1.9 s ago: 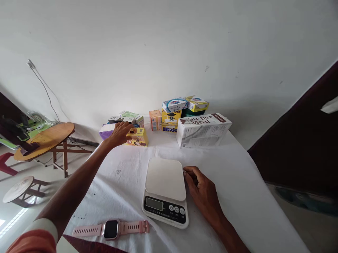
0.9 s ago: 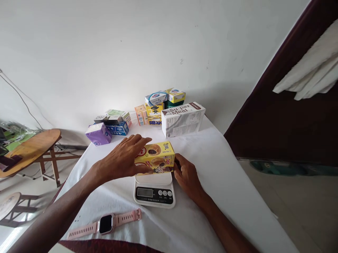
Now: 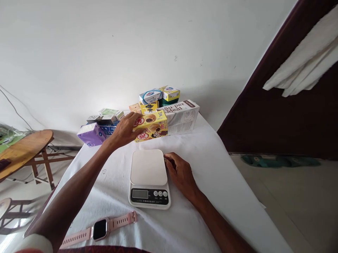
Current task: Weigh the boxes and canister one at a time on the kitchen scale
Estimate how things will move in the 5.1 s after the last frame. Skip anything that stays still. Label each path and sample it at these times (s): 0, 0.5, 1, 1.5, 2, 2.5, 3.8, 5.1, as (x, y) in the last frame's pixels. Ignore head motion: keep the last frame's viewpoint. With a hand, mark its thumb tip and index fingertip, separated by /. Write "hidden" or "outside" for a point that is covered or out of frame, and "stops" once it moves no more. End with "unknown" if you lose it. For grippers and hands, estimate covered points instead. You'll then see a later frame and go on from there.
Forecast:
yellow snack box: (150, 126) (155, 134) stops
purple and white pack: (91, 134) (91, 134) (91, 134) (91, 134) (92, 136) (90, 137) (137, 165) (137, 120)
left hand: (144, 129)/(143, 119) (151, 134)/(150, 124) (139, 142)/(136, 127) (114, 134)/(110, 122) (100, 136)/(95, 125) (96, 134)/(93, 126) (139, 177)/(142, 145) (136, 124)/(131, 113)

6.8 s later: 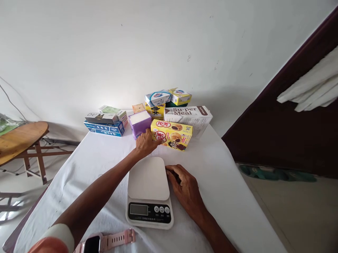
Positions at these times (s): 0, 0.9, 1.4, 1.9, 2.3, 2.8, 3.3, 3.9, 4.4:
flat black and white box: (101, 118) (101, 118) (105, 119) (107, 120) (112, 137) (148, 182) (126, 184) (190, 188) (184, 203)
left hand: (163, 141)/(152, 135) (110, 122)/(106, 114) (103, 120)/(99, 113) (102, 127)/(107, 119) (116, 146)/(113, 136) (146, 196)/(150, 166) (111, 165)/(116, 162) (117, 169)/(124, 166) (119, 173)/(127, 167)
right hand: (169, 171)/(163, 170) (168, 170)/(163, 170) (167, 171)/(163, 170) (168, 170)/(163, 170) (168, 171)/(163, 170) (169, 172)/(165, 170) (139, 187)/(143, 165) (197, 197)/(205, 185) (184, 196)/(198, 182)

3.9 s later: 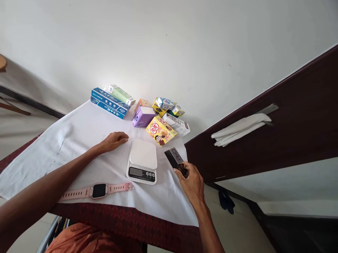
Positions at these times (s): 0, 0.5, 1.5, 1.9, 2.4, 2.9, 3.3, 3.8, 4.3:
flat black and white box: (177, 162) (174, 168) hidden hidden (171, 173) stops
blue toothpaste box: (110, 99) (110, 99) (110, 99) (107, 102) (123, 115) (129, 148) (128, 147) (175, 162) (182, 170)
left hand: (128, 140)/(128, 140) (129, 143)/(130, 141) (119, 132)/(120, 135) (121, 134)/(121, 136) (117, 132)/(121, 133) (114, 127)/(118, 127) (116, 128)/(117, 127) (116, 131)/(118, 129) (116, 132)/(117, 130)
right hand: (176, 168)/(181, 163) (172, 165)/(178, 161) (127, 118)/(130, 116) (112, 107)/(115, 103) (125, 120)/(131, 114) (133, 159)/(138, 146) (132, 160)/(136, 145) (174, 171)/(183, 161) (181, 174)/(190, 166)

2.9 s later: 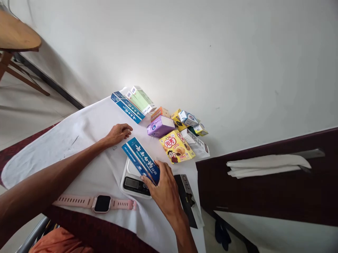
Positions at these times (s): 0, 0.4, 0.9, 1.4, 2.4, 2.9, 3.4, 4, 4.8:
blue toothpaste box: (143, 162) (141, 160) (192, 192) (194, 200) (194, 203) stops
blue toothpaste box: (127, 108) (127, 108) (127, 108) (127, 108) (124, 106) (138, 114) (146, 170) (144, 168) (211, 207)
left hand: (129, 131)/(132, 132) (131, 133)/(132, 132) (130, 136)/(132, 134) (130, 137)/(131, 135) (129, 140)/(133, 140) (129, 138)/(134, 138) (127, 126)/(129, 126) (130, 131)/(130, 130) (131, 134)/(131, 133)
right hand: (144, 174)/(152, 160) (142, 175)/(150, 159) (187, 202)/(200, 192) (192, 204)/(203, 196) (125, 113)/(130, 108) (137, 122)/(146, 116) (145, 180)/(156, 170) (143, 177)/(153, 163) (209, 203)/(219, 198)

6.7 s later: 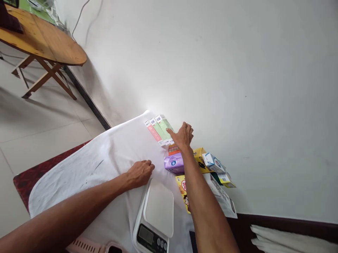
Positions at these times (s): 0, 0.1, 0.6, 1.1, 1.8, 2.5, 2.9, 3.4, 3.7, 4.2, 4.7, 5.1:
light green and white box: (166, 127) (166, 128) (175, 131) (171, 220) (183, 234) outside (187, 246) stops
light green and white box: (160, 131) (160, 131) (160, 131) (160, 131) (160, 131) (160, 131) (160, 131) (161, 130) (162, 130) (179, 186) (169, 218) (166, 212)
left hand: (148, 172)/(151, 174) (150, 173)/(151, 174) (148, 172)/(150, 175) (148, 165)/(153, 166) (152, 167)/(152, 166) (150, 168)/(152, 167) (149, 168)/(153, 169) (150, 169)/(153, 170) (150, 169)/(153, 171) (151, 158)/(154, 160) (157, 160)/(155, 161) (156, 163)/(155, 162)
right hand: (167, 129)/(180, 123) (166, 127)/(175, 124) (170, 135)/(178, 132) (169, 224)/(177, 212) (176, 242)/(186, 227) outside/(204, 250) (168, 155)/(173, 148) (161, 133)/(166, 130) (161, 133)/(166, 131) (177, 192)/(185, 185) (164, 228)/(182, 213) (158, 218)/(171, 201)

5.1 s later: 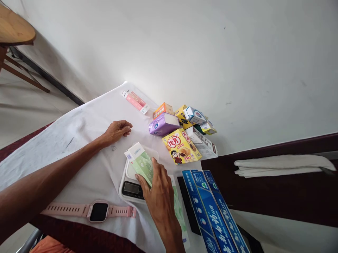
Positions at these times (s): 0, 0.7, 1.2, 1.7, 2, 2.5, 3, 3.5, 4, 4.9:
light green and white box: (144, 166) (188, 205) (181, 207) (177, 188) stops
pink and white box: (136, 101) (136, 101) (136, 101) (136, 101) (136, 101) (132, 102) (134, 102) (152, 113) (140, 168) (136, 166)
left hand: (131, 128)/(132, 128) (131, 131)/(133, 130) (131, 132)/(132, 131) (129, 134)/(132, 133) stops
right hand: (138, 173)/(149, 157) (182, 204)/(196, 200) (174, 205)/(189, 199) (149, 138)/(159, 129) (140, 115)/(147, 107) (134, 107)/(137, 104) (132, 108)/(138, 103) (152, 123)/(157, 119) (143, 186)/(151, 171) (137, 177)/(147, 162)

